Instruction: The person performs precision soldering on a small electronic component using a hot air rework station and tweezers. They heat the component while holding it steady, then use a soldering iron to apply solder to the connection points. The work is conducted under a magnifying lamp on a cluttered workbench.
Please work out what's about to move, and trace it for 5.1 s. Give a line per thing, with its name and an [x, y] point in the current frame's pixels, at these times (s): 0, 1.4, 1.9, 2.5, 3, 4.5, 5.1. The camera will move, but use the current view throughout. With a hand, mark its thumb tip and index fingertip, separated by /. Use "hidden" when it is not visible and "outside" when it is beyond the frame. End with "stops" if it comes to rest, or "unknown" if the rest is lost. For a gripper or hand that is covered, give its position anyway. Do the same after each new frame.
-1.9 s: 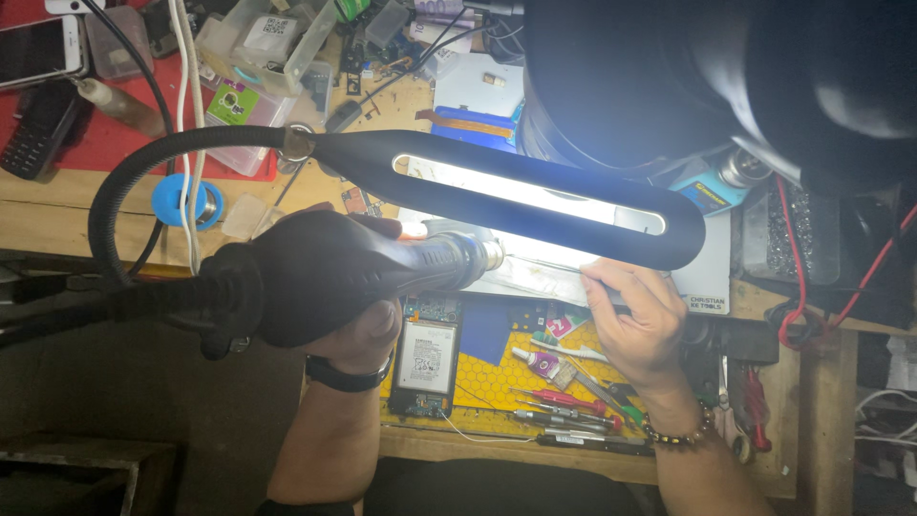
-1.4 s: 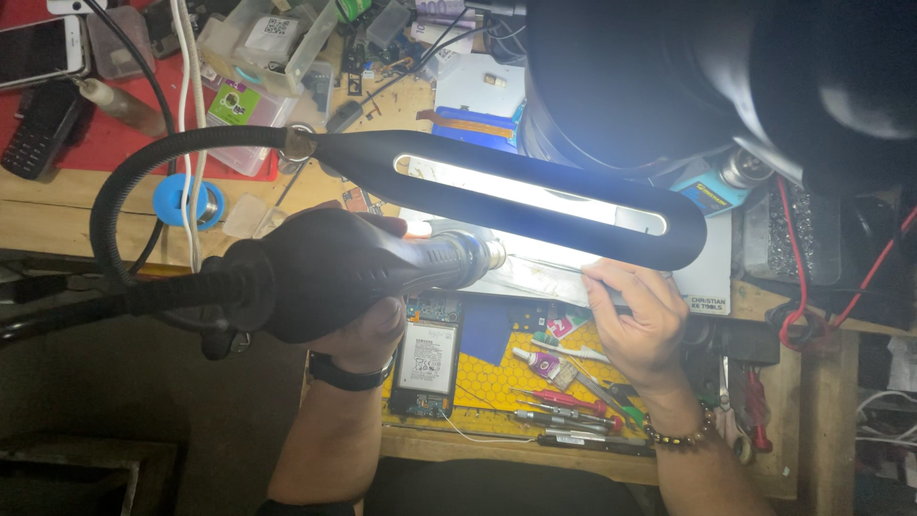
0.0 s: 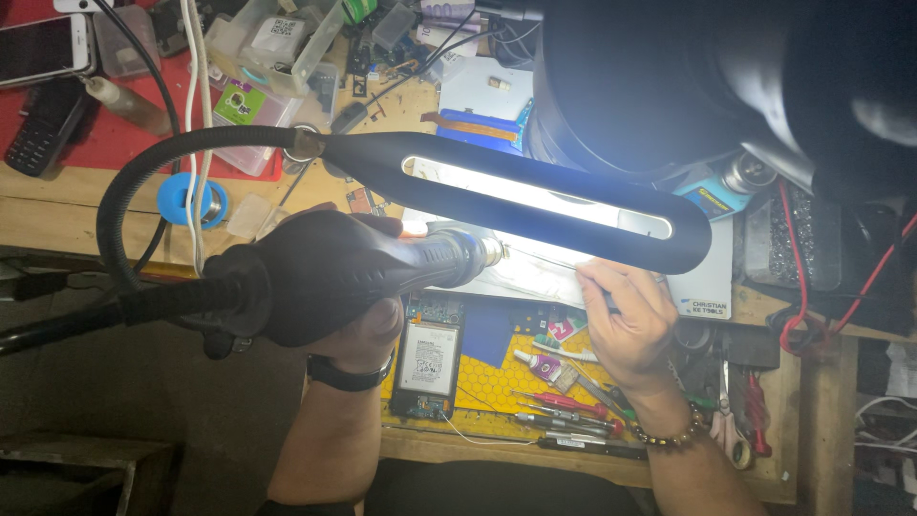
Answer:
left hand: [397, 304]/[321, 222] [397, 301]/[319, 226] [396, 307]/[315, 226] [398, 275]/[325, 234] [392, 311]/[310, 232] [413, 305]/[339, 231] [396, 317]/[320, 237]

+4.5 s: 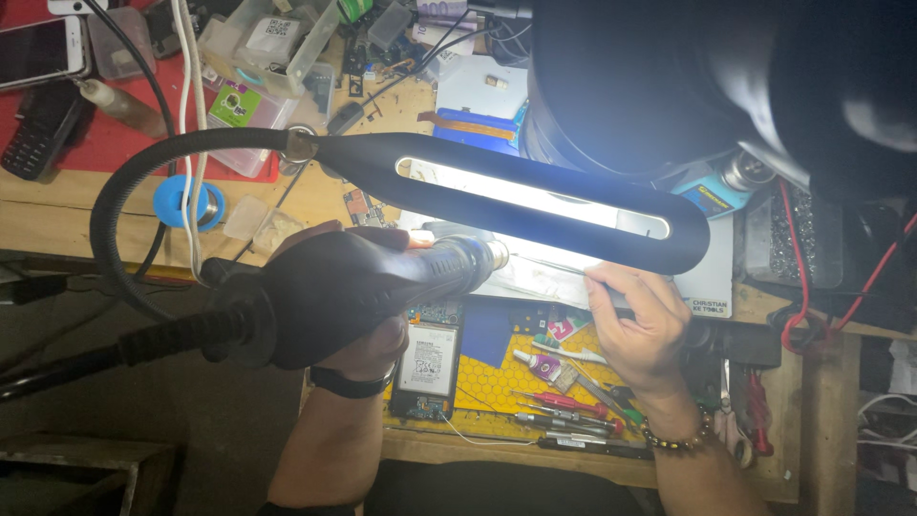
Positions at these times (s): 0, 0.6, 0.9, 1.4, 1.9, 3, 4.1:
black hot air gun: [358, 290] [352, 290] [347, 290] [346, 289] [347, 289] [357, 283] [365, 244]
left hand: [411, 307]/[337, 233] [394, 319]/[317, 239] [392, 319]/[316, 233] [389, 319]/[310, 237] [392, 319]/[310, 241] [394, 309]/[315, 234] [385, 257]/[316, 201]

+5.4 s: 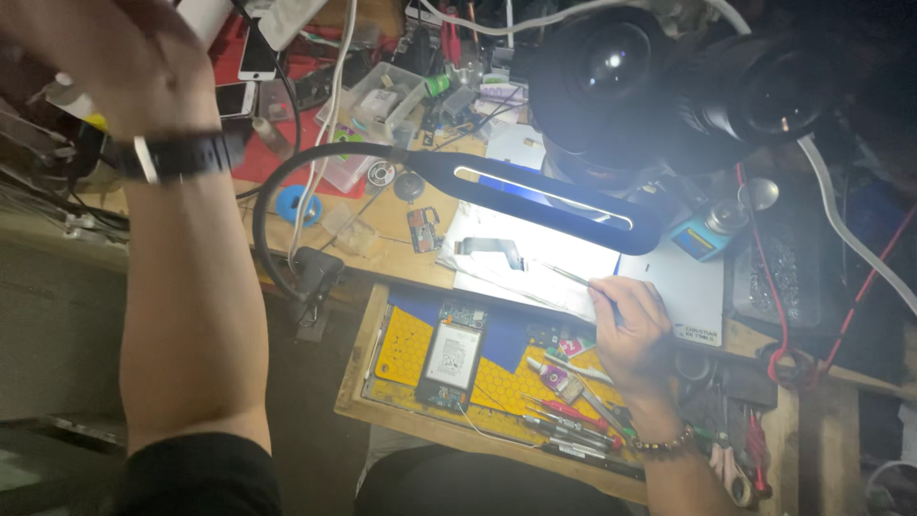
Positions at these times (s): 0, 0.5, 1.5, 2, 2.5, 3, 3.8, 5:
metal tweezers: [576, 278] [578, 284] [583, 279] [591, 274] [600, 271] [613, 272] [616, 275] [625, 280]
left hand: [246, 48]/[210, 40] [280, 87]/[251, 77] [404, 182]/[386, 171] [453, 294]/[443, 279] [473, 254]/[476, 241] [481, 250]/[481, 233] [478, 244]/[478, 234] [504, 252]/[504, 241]
right hand: [596, 292]/[596, 286] [596, 297]/[597, 290] [599, 294]/[601, 290] [605, 289]/[610, 279] [614, 290]/[619, 276] [623, 288]/[625, 274] [631, 290]/[628, 277] [632, 291]/[631, 279]

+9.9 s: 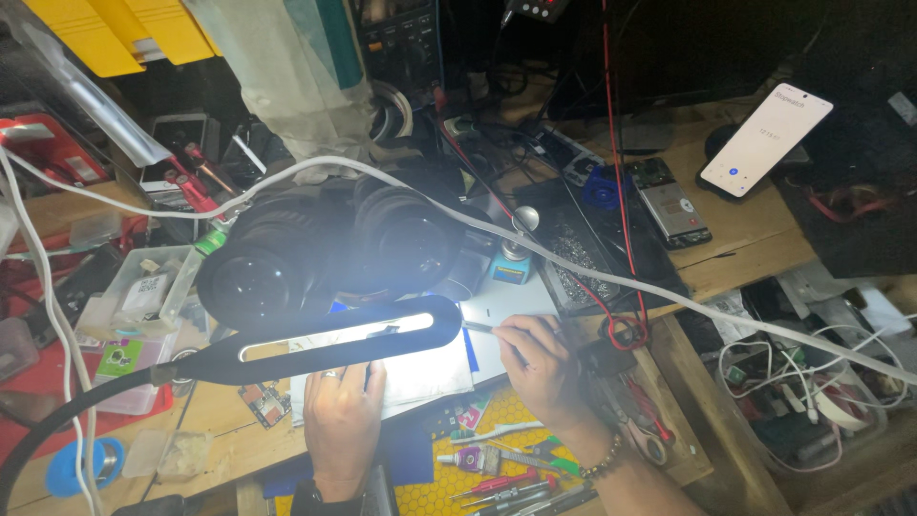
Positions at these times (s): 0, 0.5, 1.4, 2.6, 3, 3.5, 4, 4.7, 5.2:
left hand: [374, 366]/[368, 357] [370, 373]/[370, 359] [360, 371]/[365, 354] [358, 377]/[360, 358] [359, 377]/[364, 356] [358, 374]/[358, 359] [358, 372]/[358, 357] stops

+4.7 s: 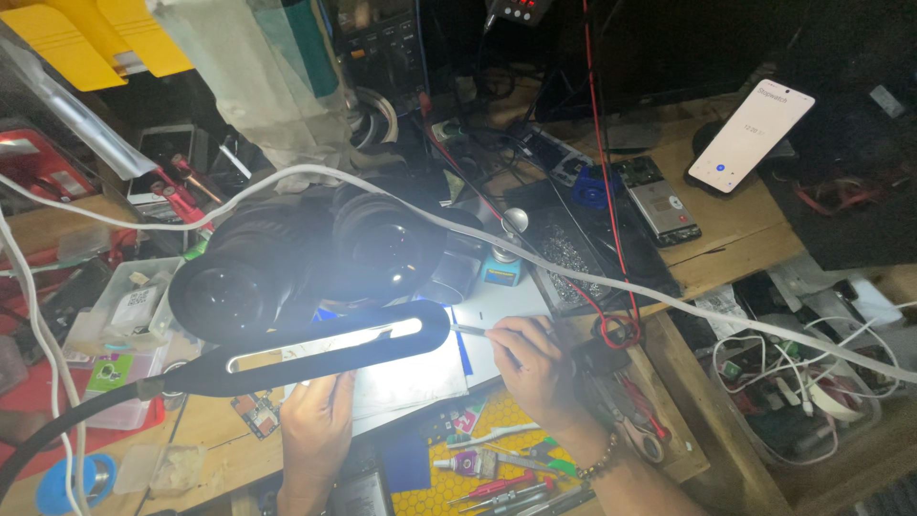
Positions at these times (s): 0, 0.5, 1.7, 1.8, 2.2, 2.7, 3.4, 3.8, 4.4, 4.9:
left hand: [350, 372]/[348, 357] [347, 369]/[346, 356] [348, 358]/[350, 337] [348, 358]/[350, 338] [348, 360]/[350, 339] [348, 360]/[350, 340] [346, 362]/[347, 341] [346, 361]/[348, 340] [347, 363]/[347, 345] [353, 372]/[348, 355]

